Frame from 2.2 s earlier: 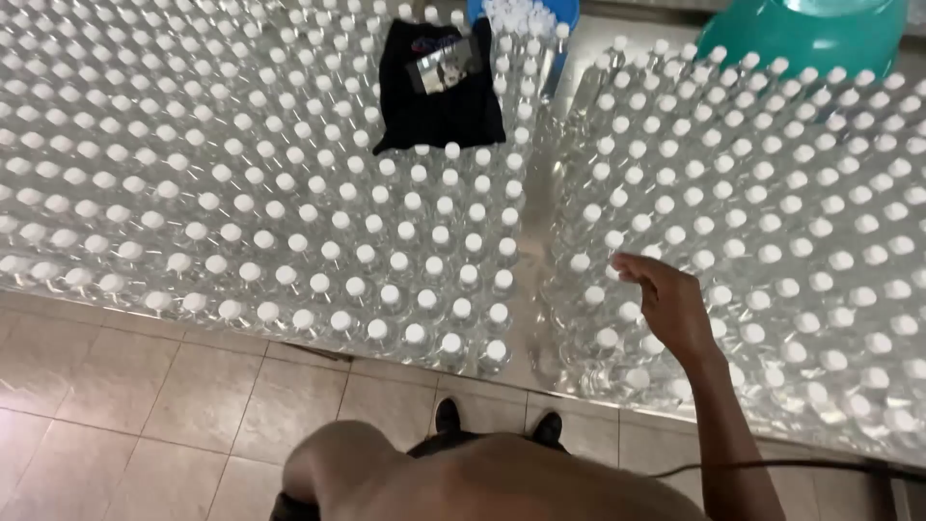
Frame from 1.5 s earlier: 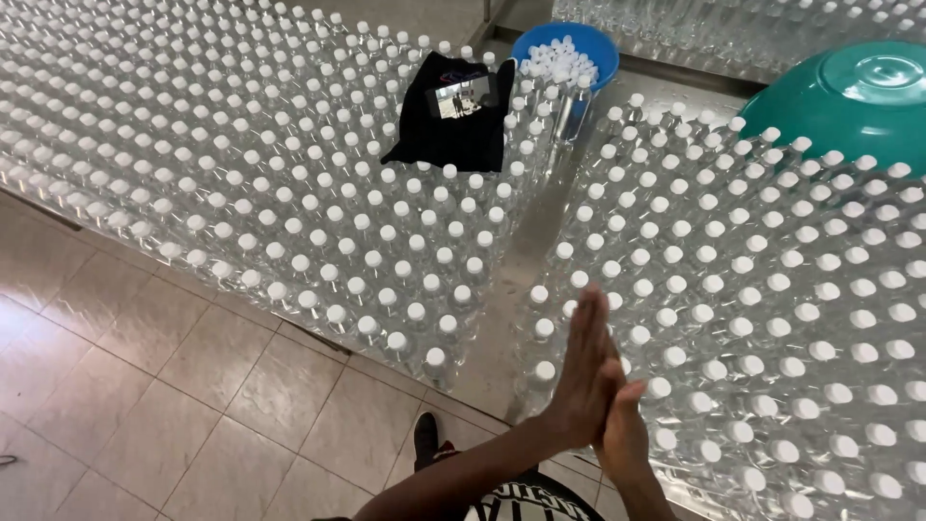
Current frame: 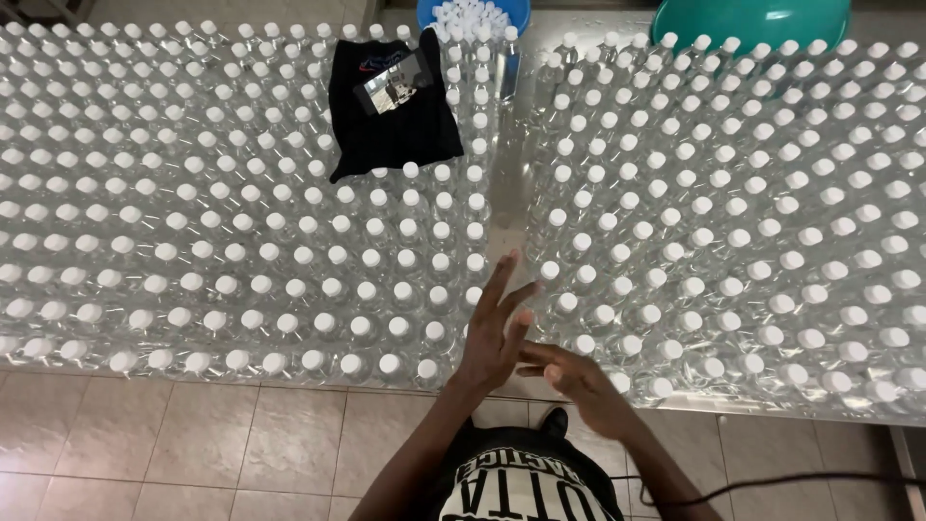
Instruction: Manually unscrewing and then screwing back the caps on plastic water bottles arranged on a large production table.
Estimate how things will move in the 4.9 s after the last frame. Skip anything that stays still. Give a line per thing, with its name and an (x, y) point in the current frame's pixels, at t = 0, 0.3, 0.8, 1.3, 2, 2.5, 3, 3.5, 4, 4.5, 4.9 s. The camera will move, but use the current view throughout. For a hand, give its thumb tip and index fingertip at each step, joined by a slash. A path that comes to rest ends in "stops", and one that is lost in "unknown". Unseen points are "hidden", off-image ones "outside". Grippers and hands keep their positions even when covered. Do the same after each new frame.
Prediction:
clear water bottle with white cap: (543, 287) (543, 287) (536, 276) (584, 274) (597, 297) (610, 296) (616, 305) stops
left hand: (520, 311)/(536, 279) (477, 303)/(483, 275) (518, 338)/(522, 307) (599, 325)/(541, 242) (623, 291)/(612, 286) (634, 286)/(631, 283) (642, 299)/(638, 288) (640, 303)/(633, 286) (644, 310)/(628, 281) (642, 309)/(638, 298) (647, 309)/(642, 298)
right hand: (550, 364)/(520, 347) (558, 263)/(561, 251) (534, 268)/(537, 260) (595, 261)/(587, 243) (678, 290)/(664, 277) (672, 314)/(653, 303) (661, 321)/(642, 308) (656, 317)/(637, 308) (655, 319)/(637, 312) stops

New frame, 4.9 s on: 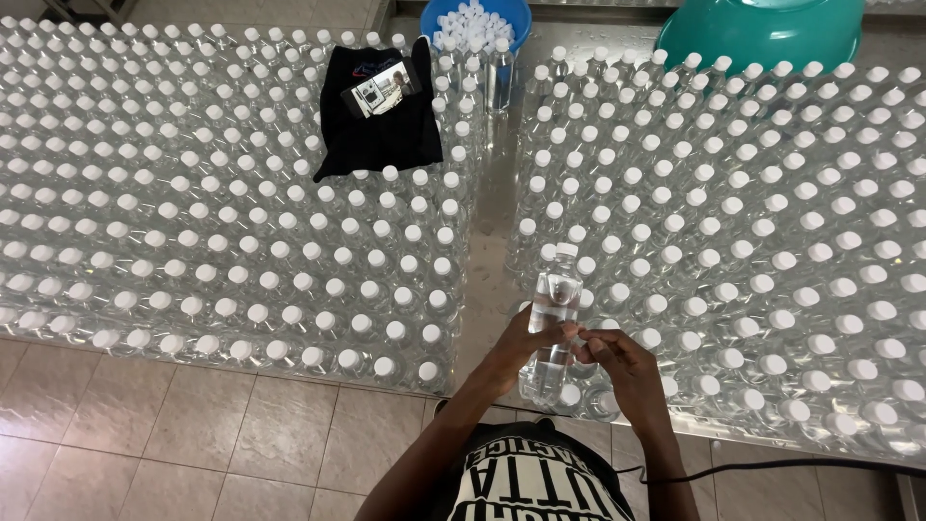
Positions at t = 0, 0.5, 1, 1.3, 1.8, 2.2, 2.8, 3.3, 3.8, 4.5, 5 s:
clear water bottle with white cap: (553, 323) (561, 305) (565, 326) (560, 354) (558, 357) (563, 343) (570, 353) (575, 393) (580, 365) (551, 410) (549, 384)
left hand: (578, 328)/(582, 317) (581, 343)/(572, 299) (573, 369)/(565, 307) (551, 399)/(560, 336) (550, 400)/(565, 331) (551, 385)/(560, 314) (542, 393)/(565, 322) (541, 431)/(581, 356) (563, 412)/(582, 334) (530, 431)/(592, 416) (553, 400)/(592, 365)
right hand: (595, 342)/(582, 334) (597, 341)/(584, 334) (626, 315)/(624, 274) (603, 347)/(604, 318) (601, 334)/(642, 357) (604, 352)/(601, 314) (609, 335)/(644, 385) (620, 406)/(631, 382) (623, 344)/(652, 378) (612, 403)/(618, 375) (613, 316)/(629, 345)

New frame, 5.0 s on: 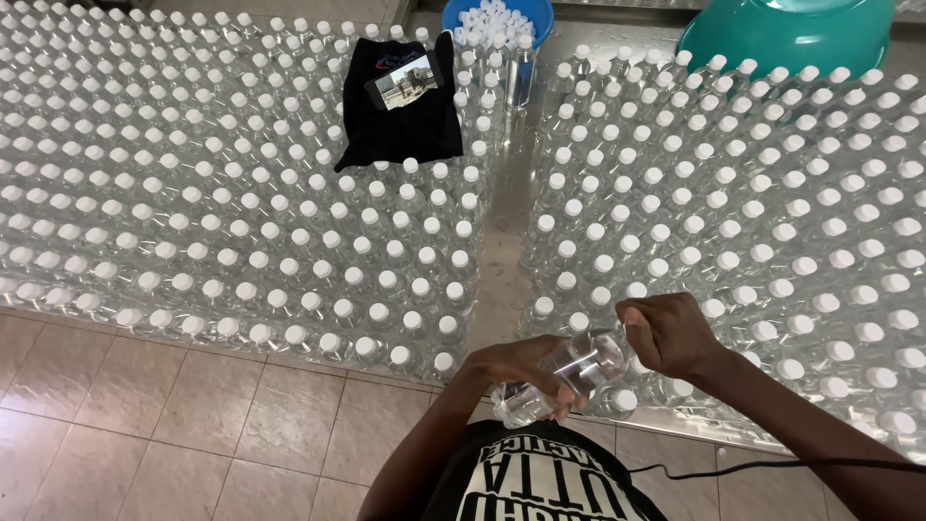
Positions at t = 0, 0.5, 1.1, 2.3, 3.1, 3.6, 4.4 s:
clear water bottle with white cap: (564, 378) (591, 343) (573, 347) (540, 356) (578, 384) (646, 364) (667, 432)
left hand: (568, 393)/(607, 361) (593, 383)/(585, 319) (596, 363)/(605, 331) (512, 267)/(508, 272) (555, 275)/(532, 297) (625, 294)/(637, 325) (686, 382)/(665, 393)
right hand: (632, 312)/(645, 341) (626, 296)/(650, 337) (623, 271)/(600, 257) (555, 395)/(535, 356) (608, 445)/(557, 372) (635, 436)/(630, 344) (705, 498)/(610, 459)

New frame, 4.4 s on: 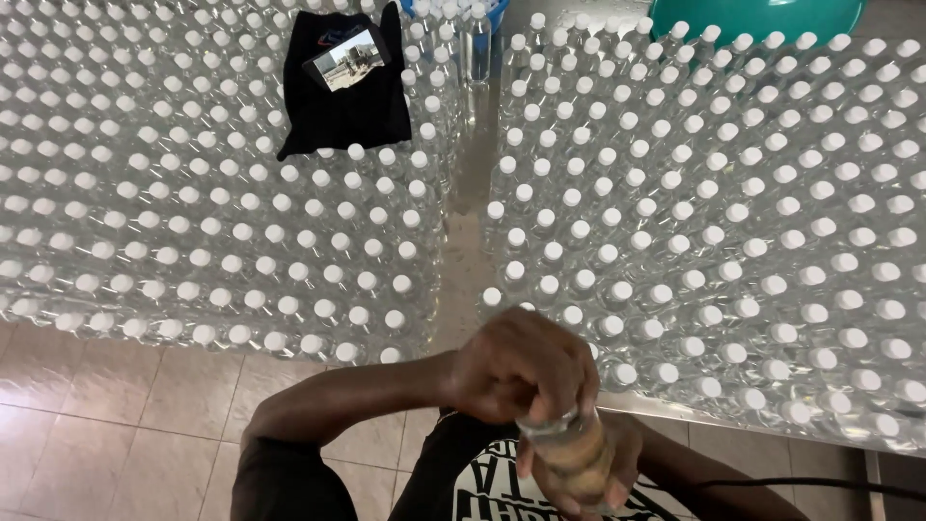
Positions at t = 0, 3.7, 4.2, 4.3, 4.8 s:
clear water bottle with white cap: (512, 65) (501, 82) (473, 117) (470, 129) (534, 244)
right hand: (608, 501)/(523, 462) (492, 56)/(508, 38) (469, 100)/(480, 85) (471, 110)/(483, 96) (543, 220)/(552, 194)

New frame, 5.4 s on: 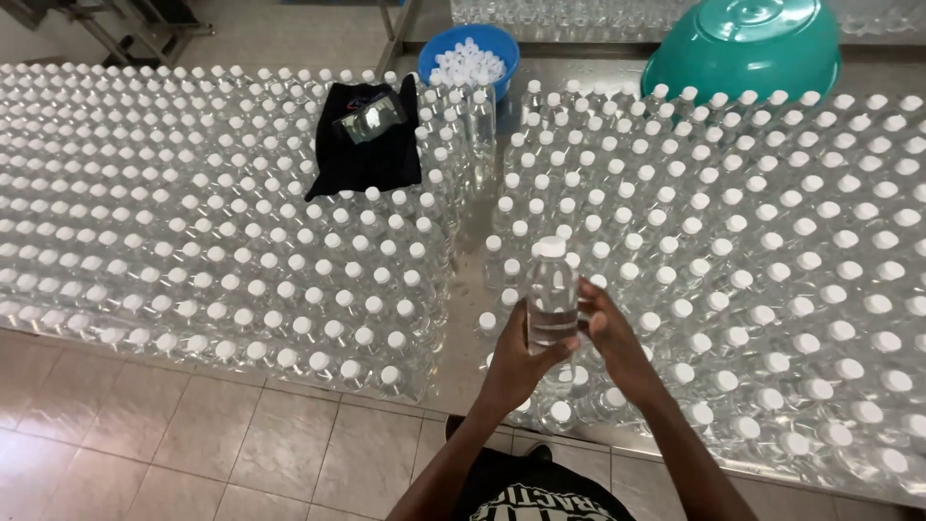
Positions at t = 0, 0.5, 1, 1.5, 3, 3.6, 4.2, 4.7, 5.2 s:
clear water bottle with white cap: (551, 301) (523, 332) (498, 327) (530, 290) (501, 313) (494, 316) (503, 322) stops
left hand: (572, 348)/(544, 299) (467, 287)/(485, 287) (489, 260)/(491, 268) (499, 275)/(530, 283) (494, 318)/(523, 323) (494, 321)/(515, 326) (506, 331)/(520, 329) (502, 342)/(520, 341) (500, 332)/(525, 335)
right hand: (602, 319)/(577, 288) (533, 349)/(527, 334) (482, 339)/(483, 339) (501, 313)/(523, 288) (550, 250)/(540, 222) (537, 244)/(524, 224) (556, 251)/(534, 239) (565, 268)/(532, 263) (559, 259)/(541, 244)

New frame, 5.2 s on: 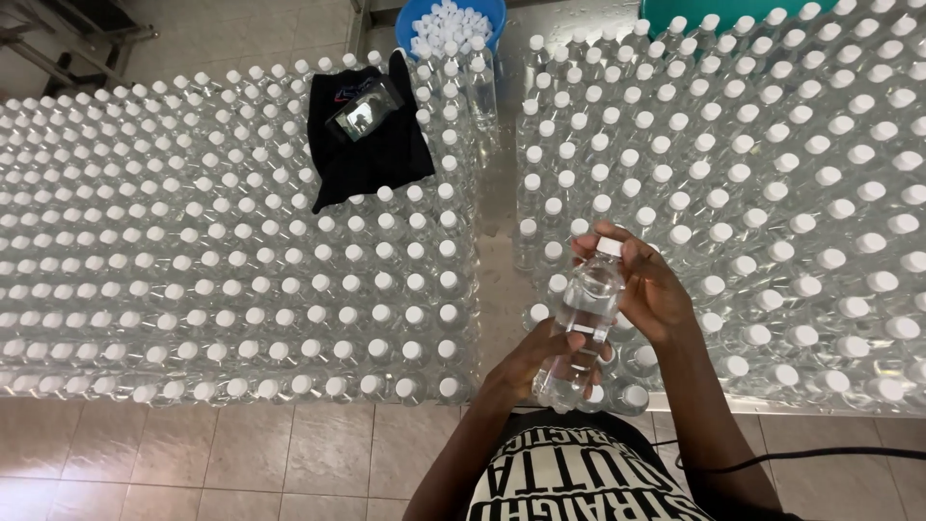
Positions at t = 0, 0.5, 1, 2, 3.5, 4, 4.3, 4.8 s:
clear water bottle with white cap: (584, 321) (571, 320) (572, 320) (572, 334) (566, 352) (568, 358) (544, 289) (512, 308)
left hand: (584, 336)/(606, 332) (556, 324)/(587, 326) (545, 306)/(592, 336) (538, 316)/(575, 350) (555, 367)/(600, 361) (556, 371)/(598, 350) (562, 317)/(554, 284) (482, 250)/(485, 227)
right hand: (627, 243)/(598, 226) (611, 239)/(586, 226) (625, 237)/(596, 214) (635, 249)/(613, 229) (619, 284)/(595, 286) (615, 287)/(642, 298) (600, 307)/(563, 276) (542, 365)/(542, 293)

